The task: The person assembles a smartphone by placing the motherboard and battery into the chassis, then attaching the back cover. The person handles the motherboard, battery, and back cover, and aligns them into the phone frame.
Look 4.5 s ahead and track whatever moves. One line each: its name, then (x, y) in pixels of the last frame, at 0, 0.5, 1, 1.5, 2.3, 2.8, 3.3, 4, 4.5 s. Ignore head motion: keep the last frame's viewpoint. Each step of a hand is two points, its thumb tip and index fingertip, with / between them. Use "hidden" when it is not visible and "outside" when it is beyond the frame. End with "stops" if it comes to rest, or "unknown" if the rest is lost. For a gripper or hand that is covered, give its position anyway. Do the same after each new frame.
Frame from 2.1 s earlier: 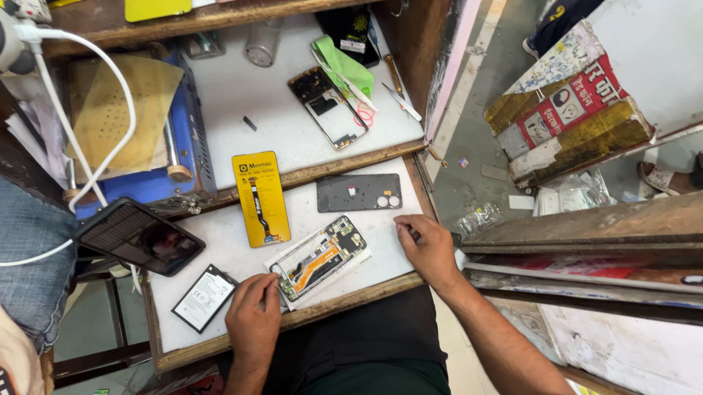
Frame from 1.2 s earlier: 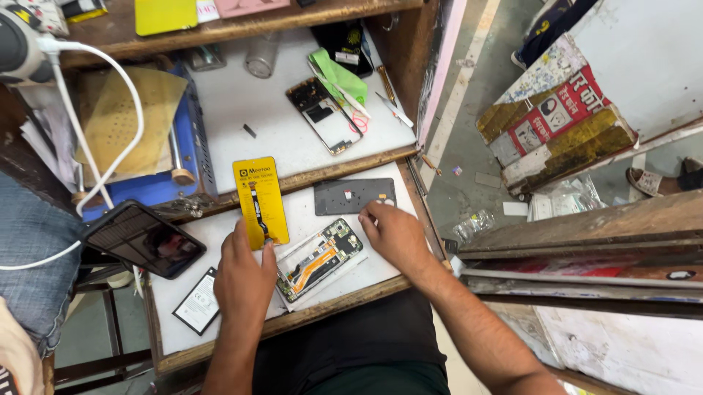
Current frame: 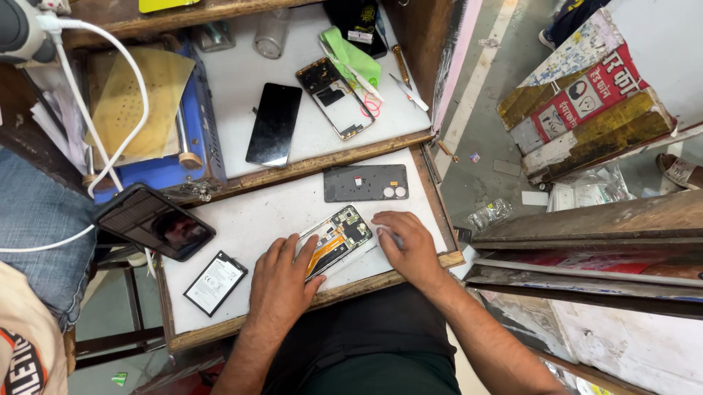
phone chassis with motherboard and orange flex cable: (327, 245) (325, 247) (326, 248) (327, 246) (328, 243) (326, 243) (325, 242) (321, 234) (327, 229)
left hand: (324, 280)/(313, 236) (331, 232)/(341, 230) (335, 236)/(339, 237) (333, 231)/(341, 225) (315, 281)/(302, 240) (311, 285)/(297, 242) (310, 285)/(290, 245) (309, 279)/(285, 238) (312, 274)/(288, 233)
right hand: (380, 231)/(375, 220) (367, 248)/(360, 234) (369, 247)/(362, 235) (370, 246)/(362, 235) (379, 244)/(370, 219) (374, 246)/(370, 227) (346, 279)/(343, 256) (312, 303)/(313, 276) (307, 307)/(308, 278)

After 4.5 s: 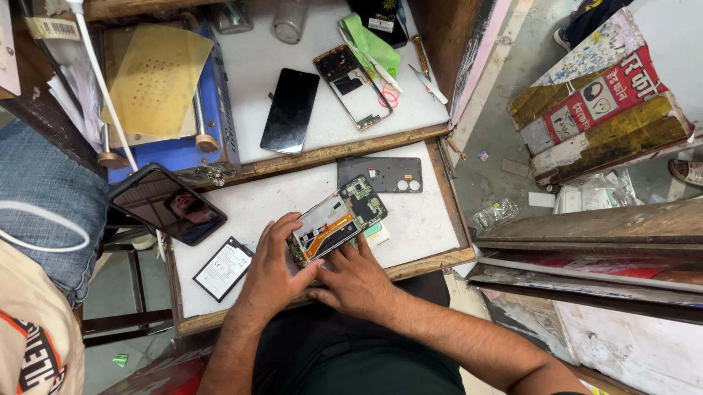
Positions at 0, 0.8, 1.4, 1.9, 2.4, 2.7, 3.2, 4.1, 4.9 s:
phone chassis with motherboard and orange flex cable: (337, 219) (352, 213) (337, 206) (334, 202) (253, 231) (247, 233) (247, 233) (247, 233) (339, 245)
green-backed display panel with white sleeve: (365, 232) (365, 232) (365, 232) (365, 232) (365, 232) (341, 226) (344, 229) (355, 92) (350, 95)
left hand: (319, 265)/(297, 222) (333, 258)/(314, 214) (324, 253)/(300, 210) (323, 248)/(291, 209) (260, 272)/(230, 242) (329, 262)/(327, 220) (339, 274)/(335, 223) (361, 124)/(338, 85) (340, 253)/(348, 232)
right hand: (313, 297)/(315, 269) (316, 289)/(305, 247) (307, 285)/(312, 267) (306, 284)/(314, 257) (388, 239)/(381, 217) (398, 233)/(391, 216) (393, 237)/(387, 217) (412, 230)/(412, 209) (373, 246)/(370, 214)

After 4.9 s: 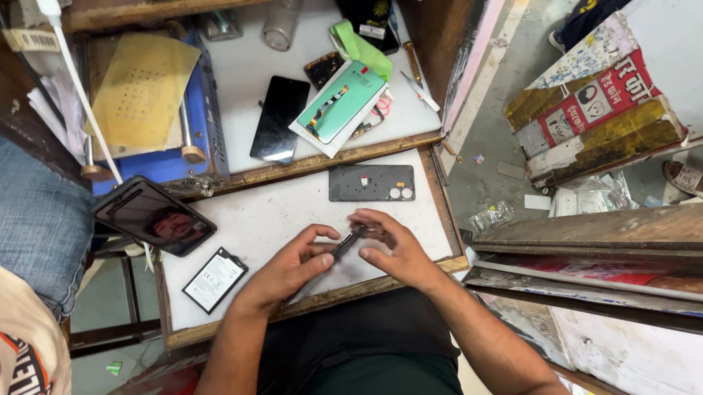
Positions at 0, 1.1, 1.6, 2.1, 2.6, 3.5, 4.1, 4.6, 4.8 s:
phone chassis with motherboard and orange flex cable: (332, 255) (330, 240) (326, 239) (328, 244) (328, 241) (328, 238) (324, 222) stops
left hand: (333, 262)/(341, 240) (299, 240)/(285, 239) (281, 240)/(277, 236) (282, 250)/(273, 235) (278, 248)/(274, 241) (278, 236)/(278, 233) (285, 234)/(279, 220) (274, 231)/(286, 220) (272, 229)/(287, 220)
right hand: (367, 254)/(363, 221) (352, 227)/(352, 220) (356, 233)/(355, 223) (363, 241)/(361, 220) (366, 241)/(364, 222) (365, 240)/(364, 219) (361, 232)/(364, 211) (357, 234)/(362, 216) (357, 235)/(362, 217)

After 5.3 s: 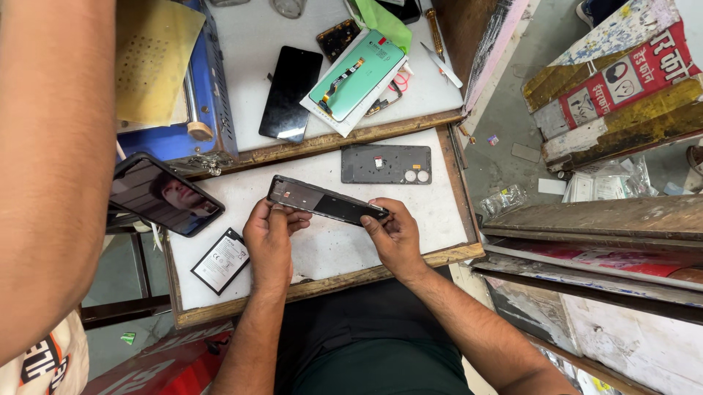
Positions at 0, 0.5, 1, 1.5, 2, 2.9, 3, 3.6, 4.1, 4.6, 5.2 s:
phone chassis with motherboard and orange flex cable: (328, 202) (331, 199) (333, 197) (342, 206) (350, 220) (346, 223) (346, 222) (339, 248) (342, 231) (369, 214) (357, 227)
left hand: (280, 205)/(293, 204) (287, 199)/(266, 181) (307, 210)/(289, 188) (285, 215)/(284, 209) (273, 209)/(269, 205) (295, 218)/(296, 217) (294, 219)/(297, 217) (240, 283)/(222, 255) (301, 244)/(298, 229) (339, 247)/(321, 213) (358, 217)/(322, 170)
right hand: (365, 221)/(370, 205) (367, 223)/(374, 207) (371, 221)/(378, 206) (378, 214)/(379, 194) (384, 216)/(378, 199) (375, 218)/(369, 199) (376, 217)/(369, 197) (378, 235)/(367, 226) (368, 215)/(366, 201) (417, 175)/(368, 162) (385, 181)/(341, 182)

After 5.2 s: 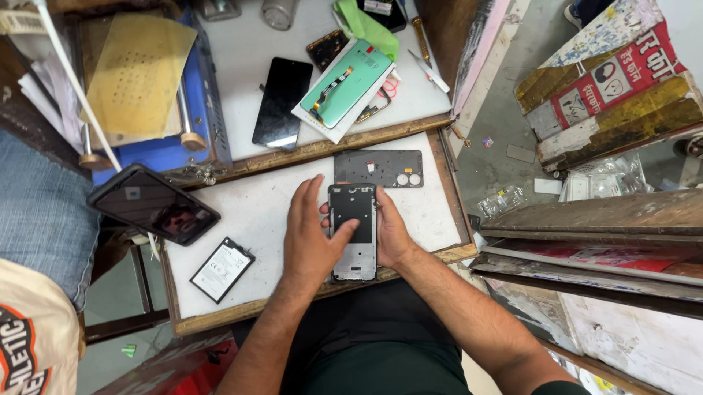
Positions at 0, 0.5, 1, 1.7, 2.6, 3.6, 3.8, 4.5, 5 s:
phone chassis with motherboard and orange flex cable: (353, 232) (352, 240) (361, 223) (359, 227) (358, 229) (360, 220) (360, 220) (365, 217) (365, 217)
left hand: (354, 222)/(317, 176) (361, 214)/(311, 172) (378, 269)/(345, 213) (170, 227)/(119, 236) (211, 222)/(133, 224) (352, 292)/(353, 275) (349, 289)/(346, 271) (346, 264)/(338, 260) (201, 224)/(183, 222)
right hand: (380, 185)/(336, 188) (365, 193)/(330, 201) (386, 179)/(344, 182) (383, 181)/(342, 186) (382, 184)/(339, 189) (389, 178)/(345, 178) (393, 178)/(349, 176) (401, 178)/(356, 173) (400, 181)/(357, 175)

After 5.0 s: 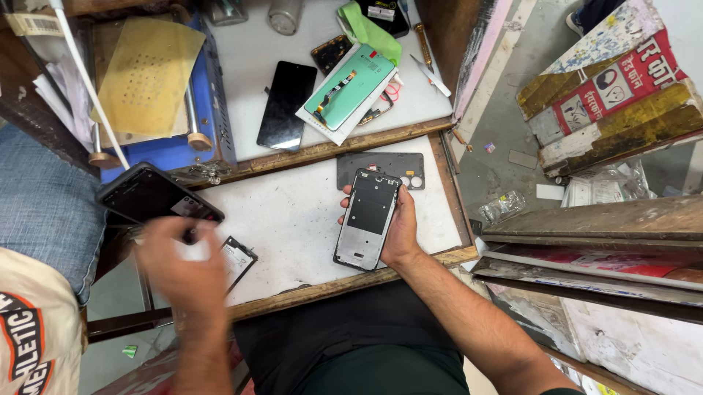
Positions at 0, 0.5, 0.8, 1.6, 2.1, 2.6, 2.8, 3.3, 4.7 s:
left hand: (205, 224)/(187, 222) (140, 211)/(104, 202) (130, 202)/(109, 197) (152, 210)/(110, 192) (114, 230)/(75, 226) (193, 236)/(147, 232) (159, 227)/(138, 234) (308, 261)/(293, 243) (243, 244)/(224, 244)

